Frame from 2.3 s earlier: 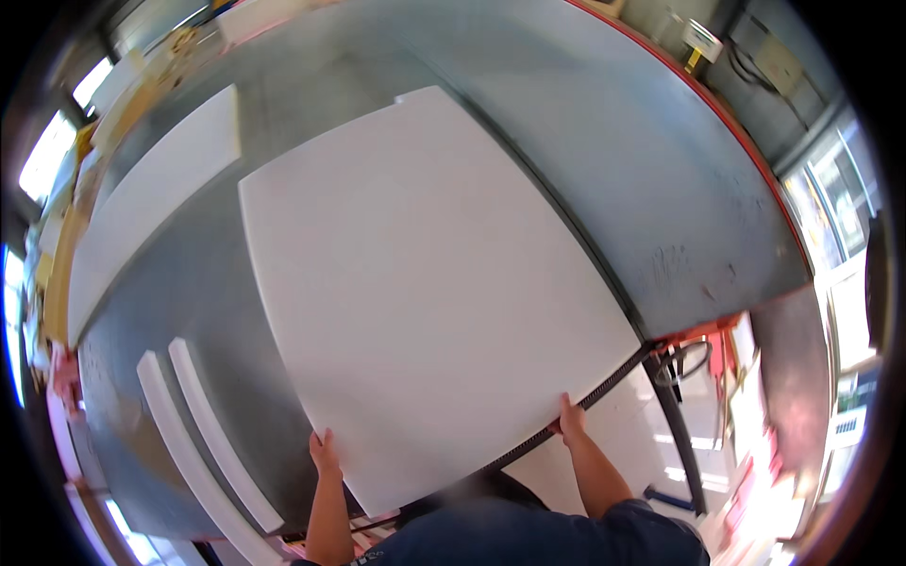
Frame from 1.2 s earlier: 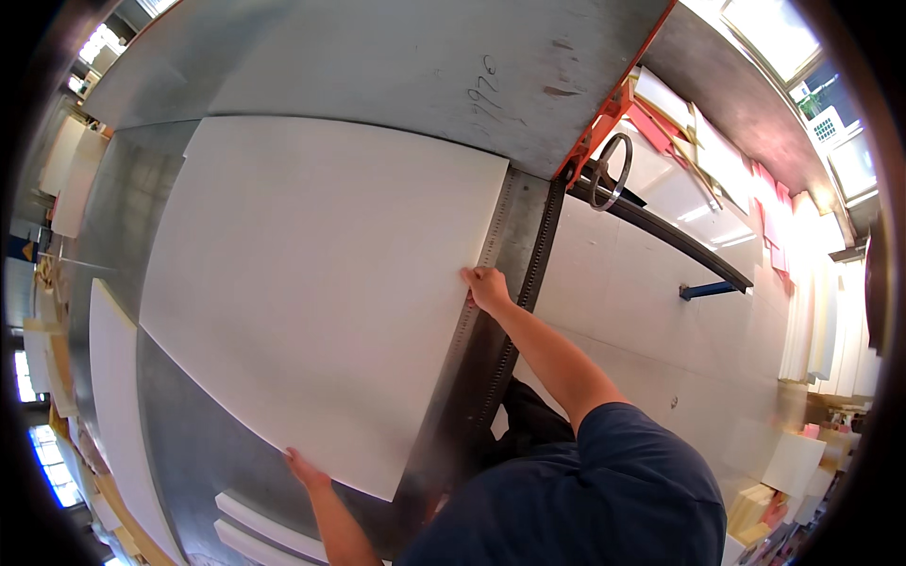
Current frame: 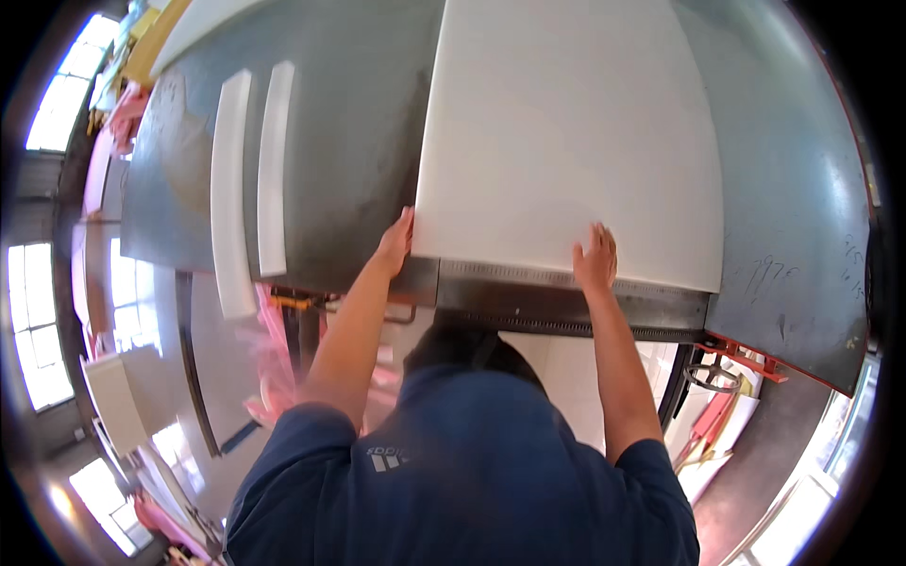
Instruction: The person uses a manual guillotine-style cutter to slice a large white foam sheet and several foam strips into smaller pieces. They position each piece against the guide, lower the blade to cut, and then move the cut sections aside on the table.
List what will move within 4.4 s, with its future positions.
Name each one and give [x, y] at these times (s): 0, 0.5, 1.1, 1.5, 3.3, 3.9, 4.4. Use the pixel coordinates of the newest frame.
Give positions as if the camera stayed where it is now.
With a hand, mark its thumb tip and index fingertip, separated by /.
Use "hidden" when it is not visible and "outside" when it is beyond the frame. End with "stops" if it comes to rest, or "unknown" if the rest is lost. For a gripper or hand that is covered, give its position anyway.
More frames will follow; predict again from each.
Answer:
large white foam sheet: [566, 141] [565, 113] [568, 88] [574, 101] [589, 121] [589, 124] [584, 139]
sliding metal cutter table: [361, 127] [361, 127] [371, 55] [383, 35] [417, 14] [396, 45] [391, 62]
left hand: [407, 210]/[425, 212] [408, 221]/[420, 219] [435, 159]/[435, 142] [434, 156]/[432, 145] [420, 219]/[421, 195] [422, 212]/[425, 193] [420, 201]/[425, 185]
right hand: [577, 244]/[592, 225] [564, 241]/[586, 221] [573, 265]/[598, 241] [563, 267]/[591, 245] [555, 273]/[577, 258] [559, 264]/[581, 248] [561, 259]/[581, 242]

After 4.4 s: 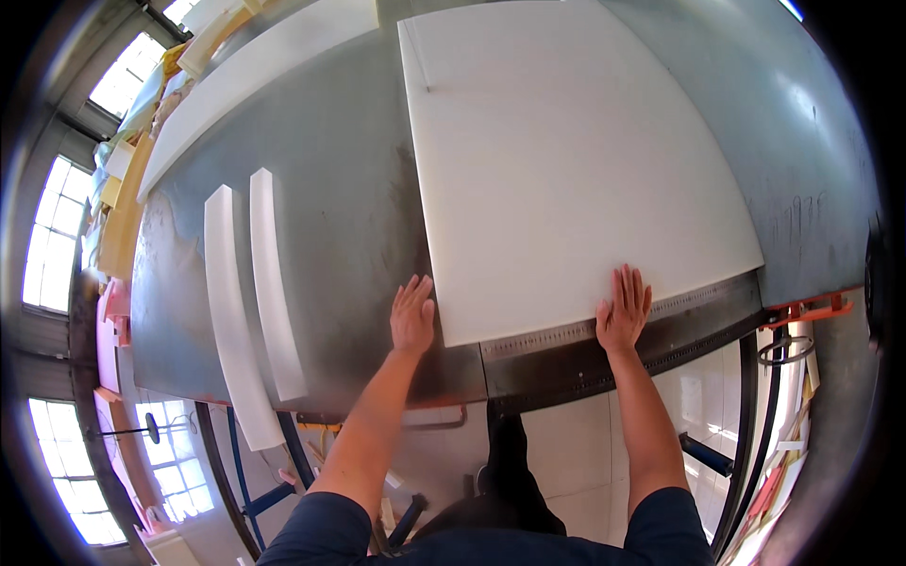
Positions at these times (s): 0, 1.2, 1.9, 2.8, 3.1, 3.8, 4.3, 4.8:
large white foam sheet: [573, 163] [612, 215] [607, 209] [605, 184] [594, 177] [564, 135] [570, 130] [573, 145]
long narrow white foam strip: hidden hidden hidden hidden hidden [404, 159] [405, 159] [378, 176]
sliding metal cutter table: [347, 156] [354, 209] [352, 206] [337, 149] [348, 130] [316, 112] [319, 114] [280, 111]
left hand: [430, 301]/[429, 281] [446, 407]/[438, 406] [447, 399]/[436, 399] [438, 423]/[423, 420] [445, 431]/[426, 419] [433, 354]/[411, 336] [446, 278]/[404, 266] [388, 316]/[354, 313]
right hand: [604, 301]/[618, 272] [601, 285]/[618, 263] [598, 289]/[617, 265] [575, 310]/[595, 281] [579, 310]/[598, 283] [581, 315]/[599, 285] [577, 323]/[595, 291] [579, 332]/[597, 300]

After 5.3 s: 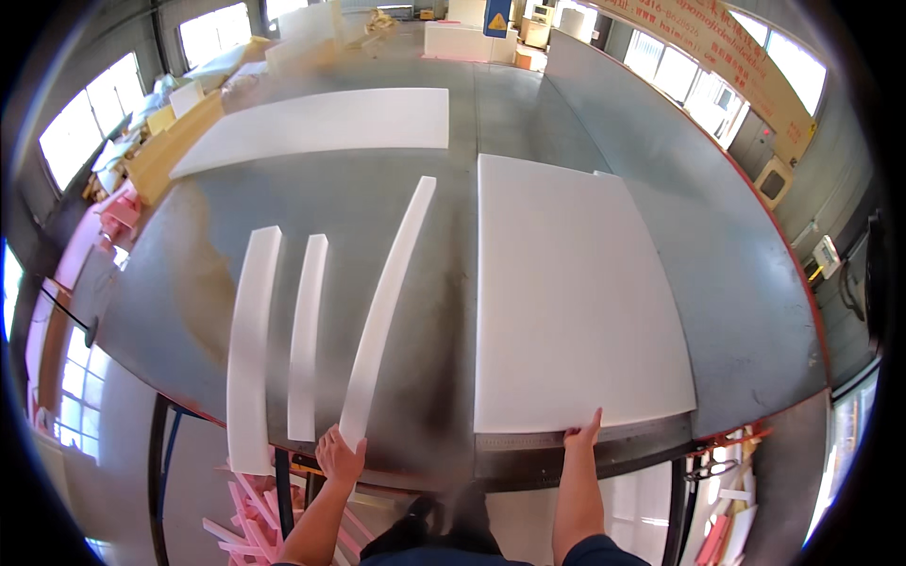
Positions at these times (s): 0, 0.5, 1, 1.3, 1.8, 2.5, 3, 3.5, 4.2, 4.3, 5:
large white foam sheet: [578, 290] [635, 347] hidden hidden hidden hidden hidden hidden hidden hidden hidden
left hand: [360, 443]/[334, 428] [459, 302]/[487, 323] [622, 550]/[641, 547] unknown
right hand: [597, 407]/[586, 409] [746, 399]/[748, 387] unknown

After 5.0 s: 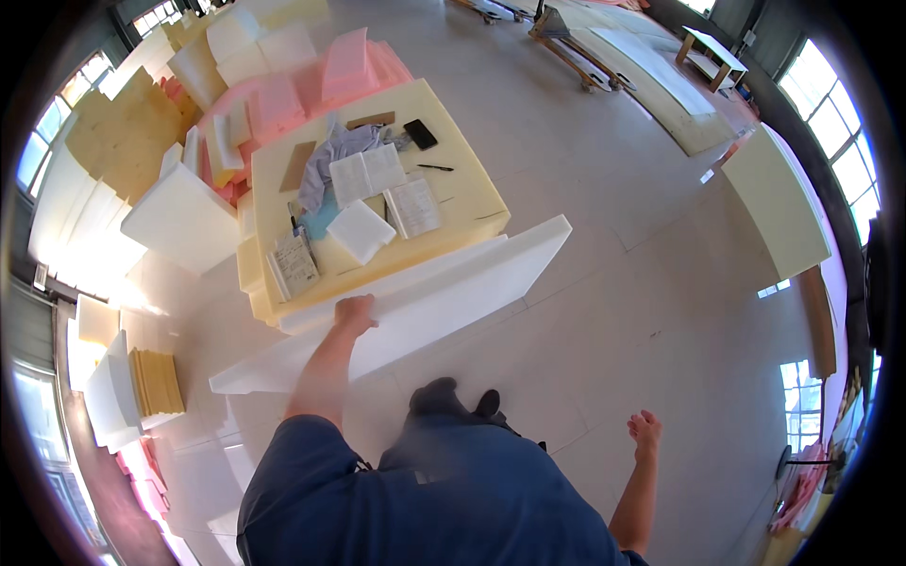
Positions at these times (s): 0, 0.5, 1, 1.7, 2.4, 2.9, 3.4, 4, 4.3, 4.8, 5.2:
large white foam sheet: [403, 314] [399, 296] [448, 293] hidden hidden hidden hidden hidden hidden hidden hidden
left hand: [375, 327]/[367, 309] [389, 313]/[382, 268] [419, 297]/[420, 254] [428, 528]/[456, 533] outside outside outside outside outside unknown
right hand: [635, 416]/[641, 411] [574, 450]/[581, 445] [504, 507]/[517, 505] [333, 565]/outside [280, 547]/[280, 546] outside outside outside outside unknown

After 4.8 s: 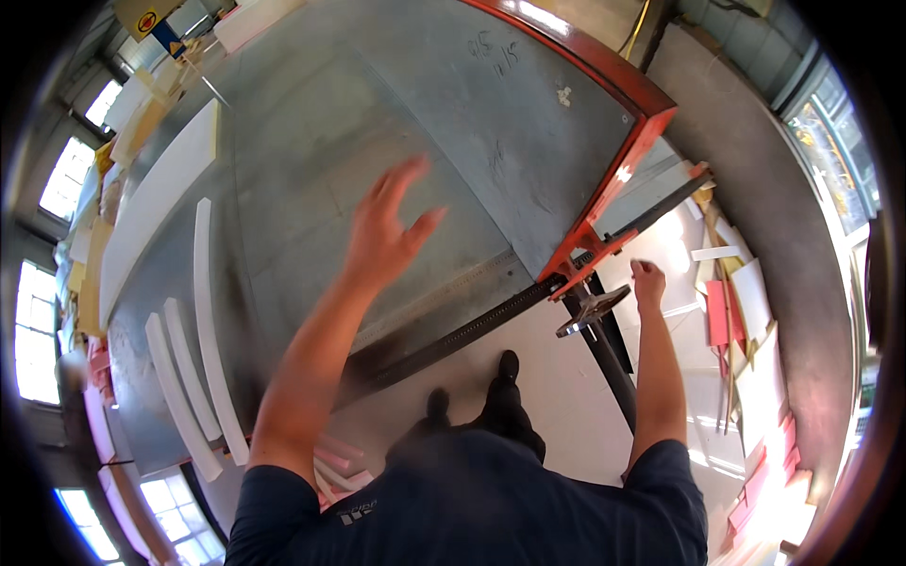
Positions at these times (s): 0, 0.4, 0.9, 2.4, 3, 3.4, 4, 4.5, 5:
gray guide fence with red frame: [517, 120] [466, 47] [463, 58] [268, 320] [249, 400] [244, 392] [256, 387] [190, 269] [190, 269]
metal handwheel: [593, 311] [593, 311] [592, 315] [403, 421] [365, 445] [364, 442] [373, 443] stops
left hand: [439, 208]/[425, 165] [676, 115]/[626, 109] [682, 113]/[633, 104] [174, 368]/[196, 348] [136, 416]/[150, 400] [125, 411]/[139, 402] [127, 415]/[141, 407] [138, 411]/[150, 401] [140, 417]/[150, 403]
right hand: [630, 261]/[631, 266] [561, 268]/[570, 269] [623, 274]/[619, 287] [464, 373]/[468, 380] [417, 402]/[420, 412] [420, 399]/[423, 422] [420, 405]/[421, 427] [388, 395]/[399, 410] [370, 386]/[382, 396]

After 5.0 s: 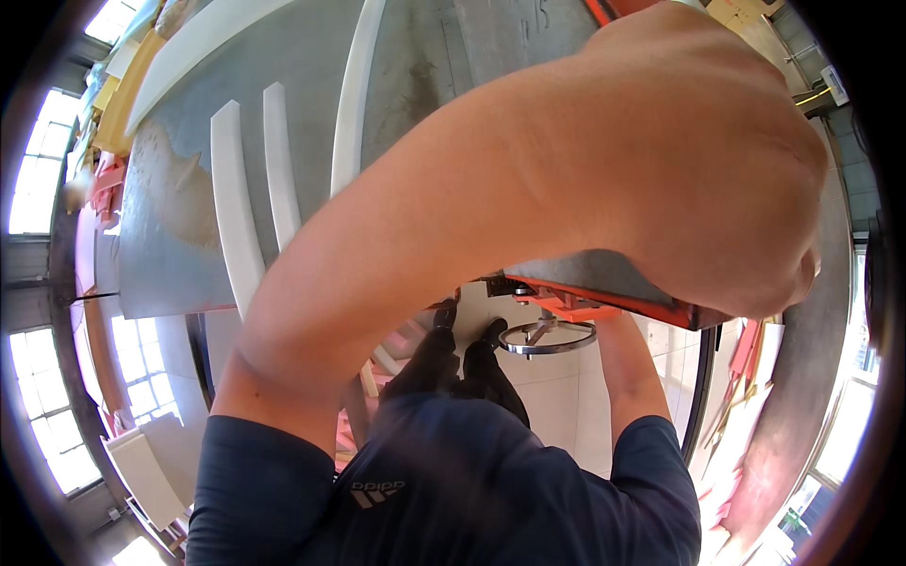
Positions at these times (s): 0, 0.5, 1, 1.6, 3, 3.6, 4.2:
long narrow white foam strip: [350, 106] [350, 106] [354, 136] [442, 69] [458, 68] stops
wide white foam strip: [232, 212] [232, 212] [232, 212] [232, 212] [211, 199] [353, 72] [422, 43]
left hand: [769, 250]/[692, 208] [746, 240]/[690, 205] [363, 197]/[327, 182] [462, 102]/[434, 88] [231, 223]/[208, 230] [376, 82]/[328, 87] [429, 55]/[396, 43]
right hand: [564, 272]/[573, 287] [565, 257]/[567, 270] [587, 347]/[581, 352] [447, 268]/[472, 270] [439, 255]/[440, 261] [451, 247]/[448, 253] [448, 252]/[446, 260]

